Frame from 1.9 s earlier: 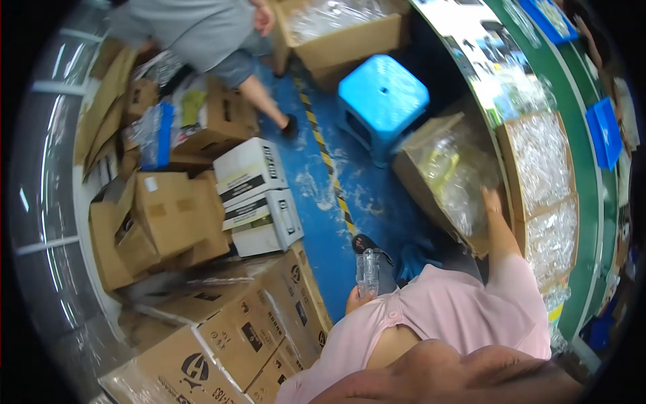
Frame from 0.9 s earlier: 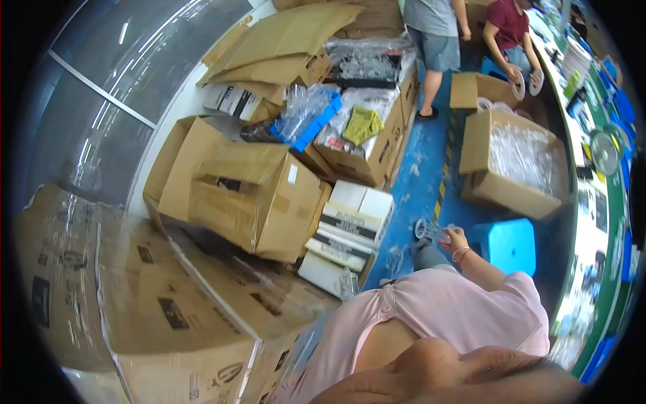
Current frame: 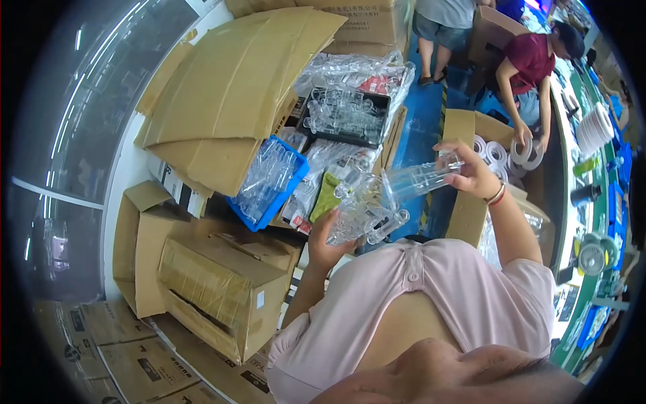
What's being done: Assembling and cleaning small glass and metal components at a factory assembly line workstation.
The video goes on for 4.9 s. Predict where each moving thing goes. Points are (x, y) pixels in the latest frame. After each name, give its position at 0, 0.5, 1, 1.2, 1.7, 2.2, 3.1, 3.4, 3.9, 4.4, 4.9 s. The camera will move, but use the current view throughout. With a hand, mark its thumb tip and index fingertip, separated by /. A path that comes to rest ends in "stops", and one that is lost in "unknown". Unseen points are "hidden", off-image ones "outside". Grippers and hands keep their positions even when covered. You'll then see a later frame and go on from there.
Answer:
bunch of clear plastic parts: (363, 212) (359, 139) (368, 135) (372, 131) (393, 121) (387, 122) (375, 133) (333, 162) hidden hidden hidden
clear plastic cylinder: (422, 177) (412, 105) (393, 104) (399, 94) (425, 110) (421, 108) hidden hidden hidden hidden hidden
left hand: (353, 239)/(334, 212) (343, 168)/(336, 138) (363, 167)/(352, 141) (359, 161)/(356, 140) (377, 135)/(381, 122) (364, 130)/(359, 113) (371, 164)/(358, 157) (352, 176)/(347, 180) (336, 174)/(317, 182) (348, 172)/(333, 170) (402, 174)/(398, 164)
right hand: (447, 181)/(439, 150) (409, 79)/(398, 75) (381, 83)/(384, 99) (399, 68)/(393, 81) (438, 88)/(429, 91) (431, 108)/(436, 97) (435, 99)/(430, 98) (429, 149)/(429, 146) (431, 168)/(432, 166) (434, 185)/(435, 186) (449, 256)/(451, 257)

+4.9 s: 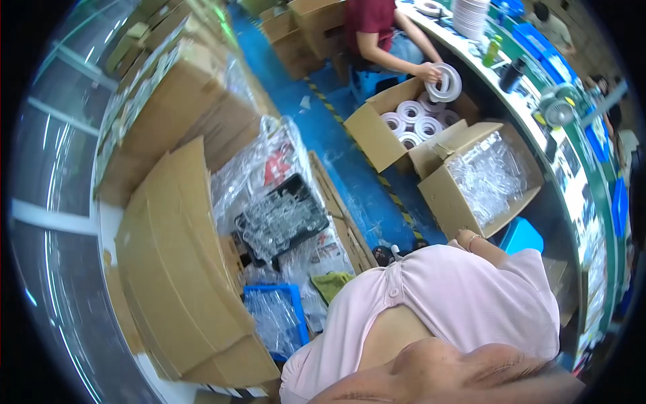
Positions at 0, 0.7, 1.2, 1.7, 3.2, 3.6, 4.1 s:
left hand: (365, 232)/(354, 224) (422, 261)/(417, 250) (519, 291)/(520, 288) unknown
right hand: (455, 241)/(457, 239) (484, 298)/(486, 296) (461, 361)/(460, 362) (476, 350)/(476, 349) (498, 237)/(497, 236) (496, 245)/(500, 249) (493, 240)/(499, 241)

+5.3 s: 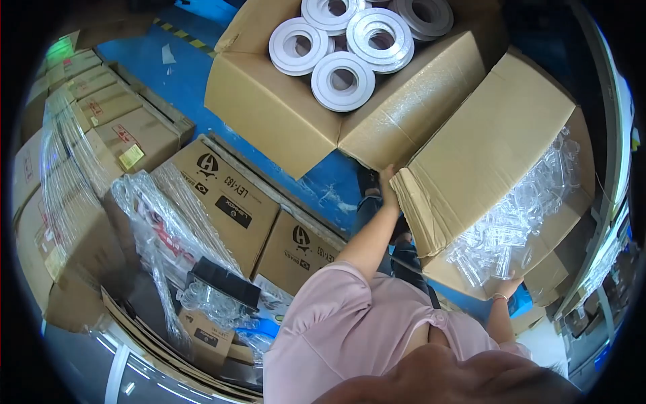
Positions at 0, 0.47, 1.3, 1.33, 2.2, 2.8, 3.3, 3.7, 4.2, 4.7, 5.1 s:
cardboard box of clear parts: (505, 192) (500, 176) (497, 180) (498, 179) (509, 187) (494, 189) (488, 197) (488, 203) (481, 187) (492, 193) (493, 191)
cardboard box of white rings: (348, 66) (314, 70) (333, 60) (329, 59) (322, 76) (327, 56) (351, 31) (372, 24) (364, 28) stops
left hand: (402, 164)/(403, 170) (368, 159)/(356, 159) (367, 155)/(362, 156) (365, 156)/(360, 156) (390, 194)/(384, 187) (412, 102)/(399, 99) (425, 89)/(421, 88) (434, 100)/(430, 96) (364, 171)/(358, 171) (404, 201)/(387, 192) (387, 194)/(363, 174)
right hand: (514, 269)/(520, 270) (503, 262)/(518, 262) (512, 260)/(520, 260) (511, 259)/(519, 259) (528, 254)/(536, 252) (521, 260)/(527, 259) (516, 262)/(522, 259) (516, 269)/(522, 267) (510, 250)/(510, 245) (512, 246)/(511, 241) (502, 244)/(502, 240)

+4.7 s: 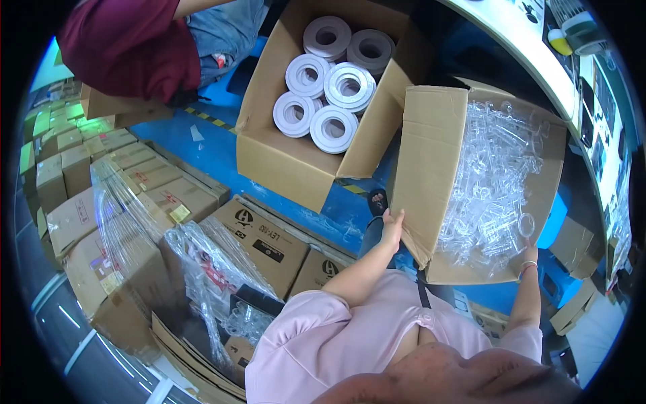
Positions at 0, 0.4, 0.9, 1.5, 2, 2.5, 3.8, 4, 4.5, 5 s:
cardboard box of clear parts: (479, 187) (473, 183) (473, 168) (500, 195) stops
blue plastic stool: (552, 220) (552, 220) (552, 220) (552, 220) (536, 223) (559, 242) stops
cardboard box of plastic bags: (575, 245) (575, 245) (575, 245) (575, 245) (575, 245) (575, 252) (577, 267) stops
left hand: (402, 210)/(392, 208) (381, 204)/(365, 194) (374, 154)/(378, 156) (447, 238)/(453, 219) (507, 253)/(510, 233) (563, 267)/(558, 247) (564, 290)/(566, 277) (562, 283)/(565, 269) (580, 273)/(588, 267) (569, 269)/(567, 263)
right hand: (529, 236)/(528, 233) (515, 237)/(518, 233) (494, 228)/(502, 223) (540, 244)/(545, 244) (513, 248)/(514, 238) (537, 298)/(535, 297) (560, 296)/(555, 298) (560, 291)/(559, 291) (571, 272)/(576, 264) (570, 274)/(571, 266)

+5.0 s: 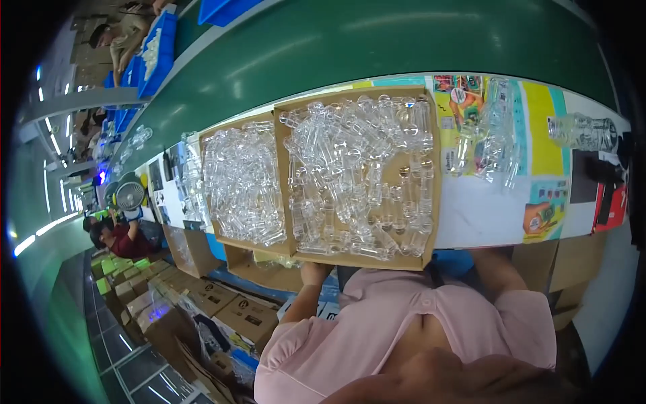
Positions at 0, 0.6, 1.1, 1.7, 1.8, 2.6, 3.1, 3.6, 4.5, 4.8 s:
bunch of clear plastic cylinders: (487, 131) (487, 131) (487, 131) (487, 131) (487, 131) (411, 174) (205, 204) (175, 188) hidden hidden
left hand: (332, 256)/(323, 250) (321, 253)/(313, 252) (373, 235)/(369, 225) (385, 289)/(385, 280) (386, 292)/(385, 286) (399, 213)/(381, 180) (214, 222)/(207, 218) (173, 205)/(175, 201) (262, 239)/(239, 212) outside
right hand: (454, 236)/(457, 220) (468, 206)/(468, 191) (454, 202)/(452, 186) (499, 268)/(497, 250) (497, 235)/(502, 213) (457, 236)/(443, 239) (491, 219)/(489, 205) (495, 217)/(495, 202) (474, 231)/(477, 214) (562, 210)/(590, 206)

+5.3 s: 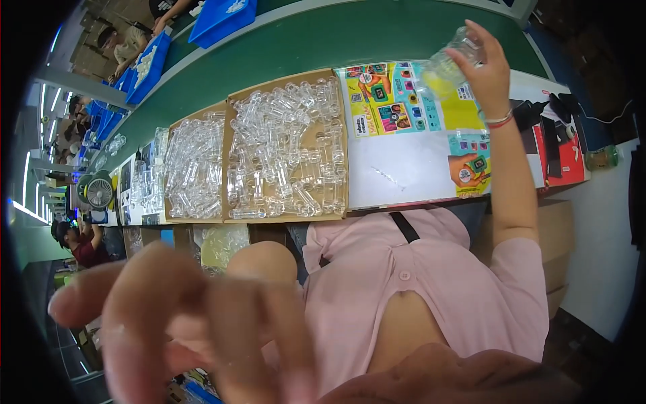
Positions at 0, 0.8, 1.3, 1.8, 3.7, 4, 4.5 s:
clear plastic cylinder: (454, 61) (434, 82) stops
black glue bottle: (528, 113) (528, 113) (528, 113) (528, 113) (528, 113) (515, 109) (513, 98)
left hand: outside/(60, 286) (235, 190)/(225, 180) (231, 189)/(227, 180) (234, 192)/(229, 183) (199, 193)/(194, 188) (197, 201)/(192, 195) (202, 190)/(192, 186)
right hand: (451, 53)/(470, 23) (344, 132)/(347, 109) (336, 127)/(343, 104) (349, 125)/(351, 96) (525, 119)/(528, 109) (519, 130)/(523, 127) (525, 102)/(530, 101)

